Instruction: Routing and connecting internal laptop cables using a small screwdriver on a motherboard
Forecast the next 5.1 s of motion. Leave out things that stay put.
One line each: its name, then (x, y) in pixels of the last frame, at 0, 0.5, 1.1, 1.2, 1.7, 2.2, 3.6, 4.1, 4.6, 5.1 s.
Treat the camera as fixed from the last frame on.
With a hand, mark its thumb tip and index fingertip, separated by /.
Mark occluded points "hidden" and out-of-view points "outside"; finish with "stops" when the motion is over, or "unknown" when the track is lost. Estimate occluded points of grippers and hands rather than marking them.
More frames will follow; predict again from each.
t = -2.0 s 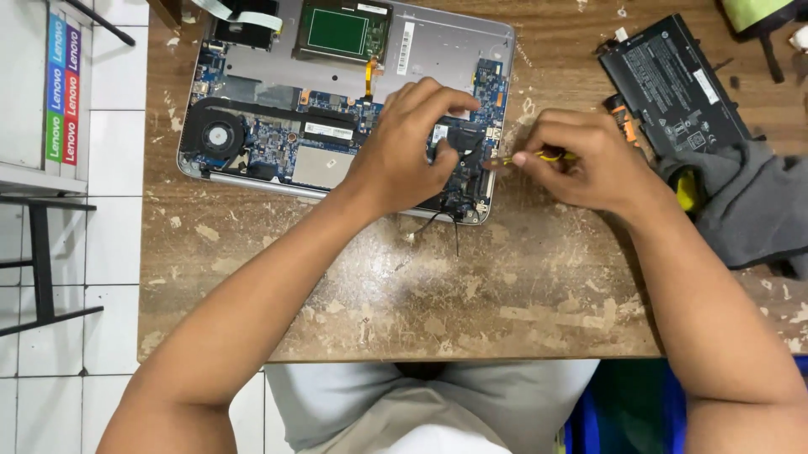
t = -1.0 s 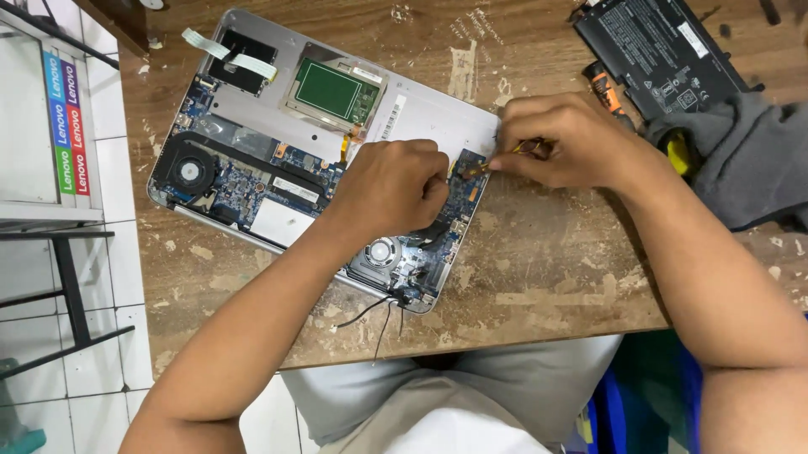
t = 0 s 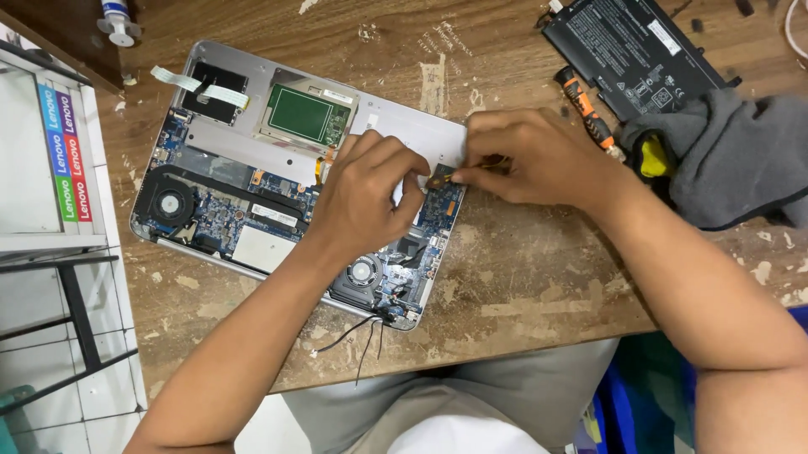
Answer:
small yellow-handled brush: (471, 170) (467, 167) (482, 171) (476, 173) (477, 172) (484, 190) (502, 164) (490, 162) (483, 145) (485, 149)
left hand: (408, 174)/(423, 178) (408, 176)/(428, 173) (405, 179)/(428, 171) (405, 180)/(429, 172) (410, 182)/(429, 176) (410, 180)/(430, 179) (422, 192)/(455, 181) (422, 189)/(448, 180) (424, 190)/(450, 179) (414, 204)/(445, 194)
right hand: (464, 174)/(483, 172) (462, 173)/(480, 171) (466, 179)/(484, 175) (465, 183)/(481, 179) (467, 184)/(482, 181) (470, 197)/(485, 195) (494, 176)/(491, 172) (494, 176)/(486, 159) (487, 167)/(482, 126) (490, 169)/(480, 136)

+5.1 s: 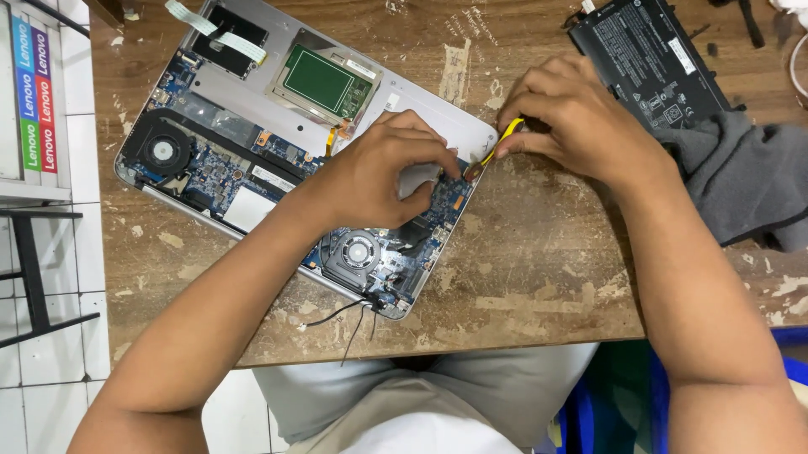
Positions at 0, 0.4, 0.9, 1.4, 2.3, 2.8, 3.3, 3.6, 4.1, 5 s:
left hand: (425, 187)/(458, 180) (430, 184)/(454, 181) (433, 185)/(444, 185) stops
right hand: (501, 163)/(496, 129) (496, 163)/(493, 132) (497, 164)/(499, 141) (496, 163)/(500, 137) (498, 174)/(498, 150) (491, 175)/(493, 150) (493, 162)/(498, 137) stops

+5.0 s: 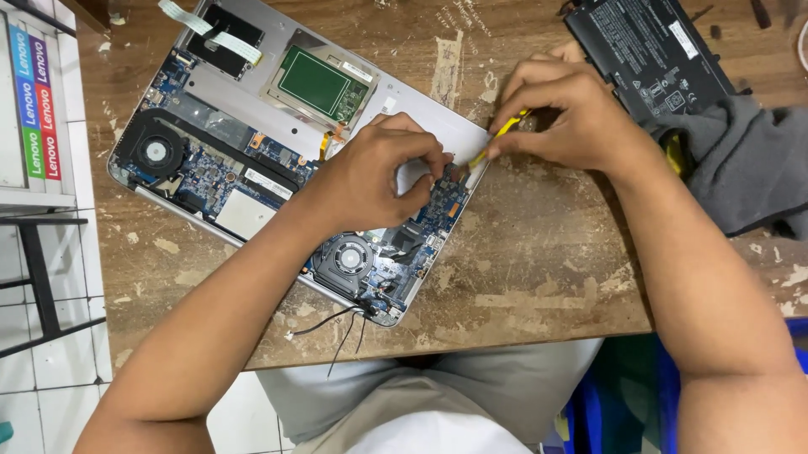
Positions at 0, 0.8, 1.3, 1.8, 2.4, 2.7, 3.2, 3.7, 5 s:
small yellow-handled brush: (494, 140) (493, 131) (496, 130) (502, 125) (497, 121) (495, 130) (498, 142) (470, 162) (493, 138)
left hand: (424, 182)/(438, 182) (427, 169)/(438, 168) (449, 170)/(459, 149) (454, 182)/(454, 166) (423, 161)/(453, 167) (425, 155)/(453, 164) stops
right hand: (490, 156)/(495, 131) (482, 153)/(490, 132) (482, 152)/(492, 128) (487, 148)/(493, 130) (484, 147)/(493, 123) (479, 151)/(490, 131) (484, 166)/(493, 141) (462, 187)/(471, 156) (478, 161)/(490, 140)

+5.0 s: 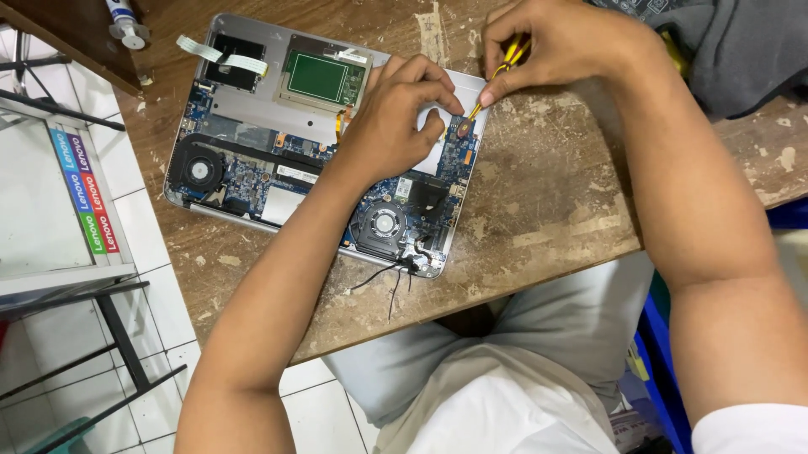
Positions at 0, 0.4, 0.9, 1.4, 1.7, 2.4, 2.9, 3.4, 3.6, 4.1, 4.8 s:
small yellow-handled brush: (494, 82) (500, 76) (474, 94) (483, 87) (472, 99) (491, 85) (489, 88) (494, 75) (474, 97) (491, 74) (486, 96)
right hand: (485, 107)/(491, 85) (492, 100)/(499, 80) (471, 115)/(476, 90) (476, 110)/(482, 87) (470, 116)/(476, 91) (483, 109)/(490, 87) (482, 110)/(489, 87) (484, 101)/(492, 79) (470, 115)/(478, 93) (482, 98)/(490, 77) (474, 118)/(482, 96)

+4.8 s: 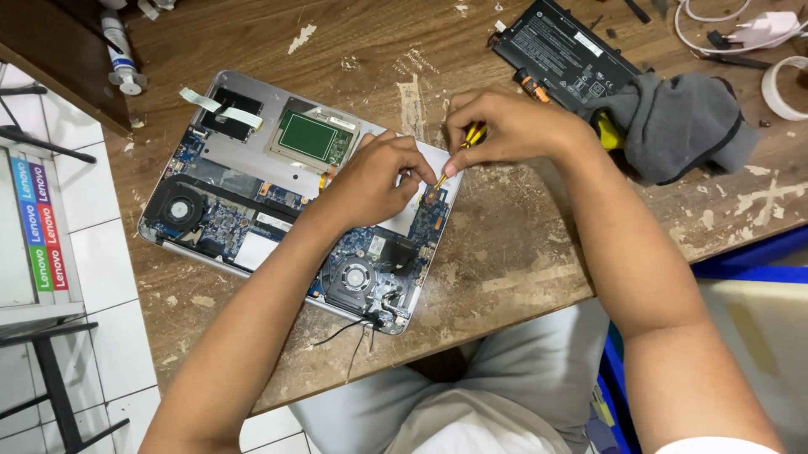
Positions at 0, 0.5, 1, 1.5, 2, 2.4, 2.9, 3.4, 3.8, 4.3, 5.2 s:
small yellow-handled brush: (458, 158) (436, 190) (452, 168) (441, 193) (449, 177) (440, 196) (448, 175) (449, 183) (461, 171) (455, 206) (482, 193)
left hand: (411, 179)/(430, 185) (415, 192)/(429, 203) (413, 175)/(426, 187) (413, 174)/(428, 186) (411, 174)/(427, 186) (410, 173)/(420, 189) (412, 174)/(427, 185) (414, 176)/(429, 186) (410, 175)/(428, 187) (409, 176)/(430, 187) (445, 233)/(439, 188)
right hand: (448, 176)/(455, 157) (428, 210)/(442, 189) (445, 188)/(451, 170) (434, 209)/(445, 188) (436, 199)/(445, 183) (434, 214)/(441, 196) (444, 198)/(447, 179) (444, 199)/(453, 175) (451, 194)/(473, 175) (458, 218)/(475, 196) (478, 216)/(497, 194)

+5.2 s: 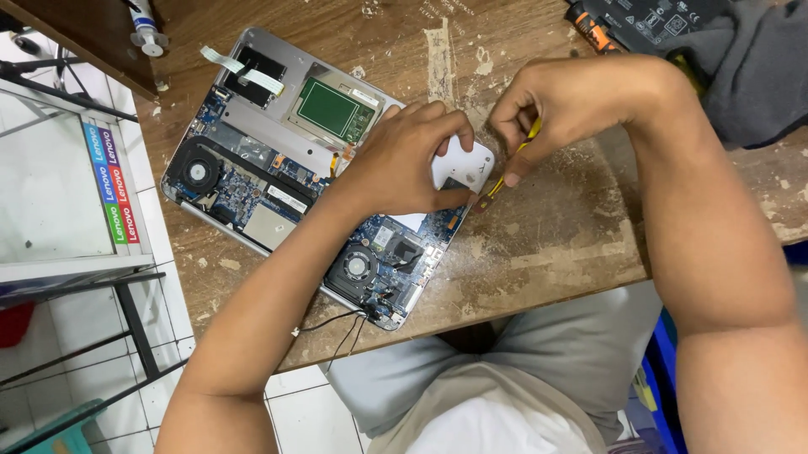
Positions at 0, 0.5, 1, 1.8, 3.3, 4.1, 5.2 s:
small yellow-handled brush: (514, 159) (504, 153) (490, 163) (471, 171) (490, 171) (477, 170) (478, 168)
left hand: (470, 204)/(465, 154) (461, 196)/(463, 154) (456, 190)/(462, 155) (449, 179)/(448, 155) (449, 176)/(462, 157) (446, 169)/(456, 154) (442, 139)/(451, 130)
right hand: (508, 185)/(531, 161) (500, 178)/(523, 153) (490, 181)/(511, 156) (473, 190)/(496, 157) (490, 190)/(516, 161) (476, 189)/(506, 162) (478, 175)/(504, 164)

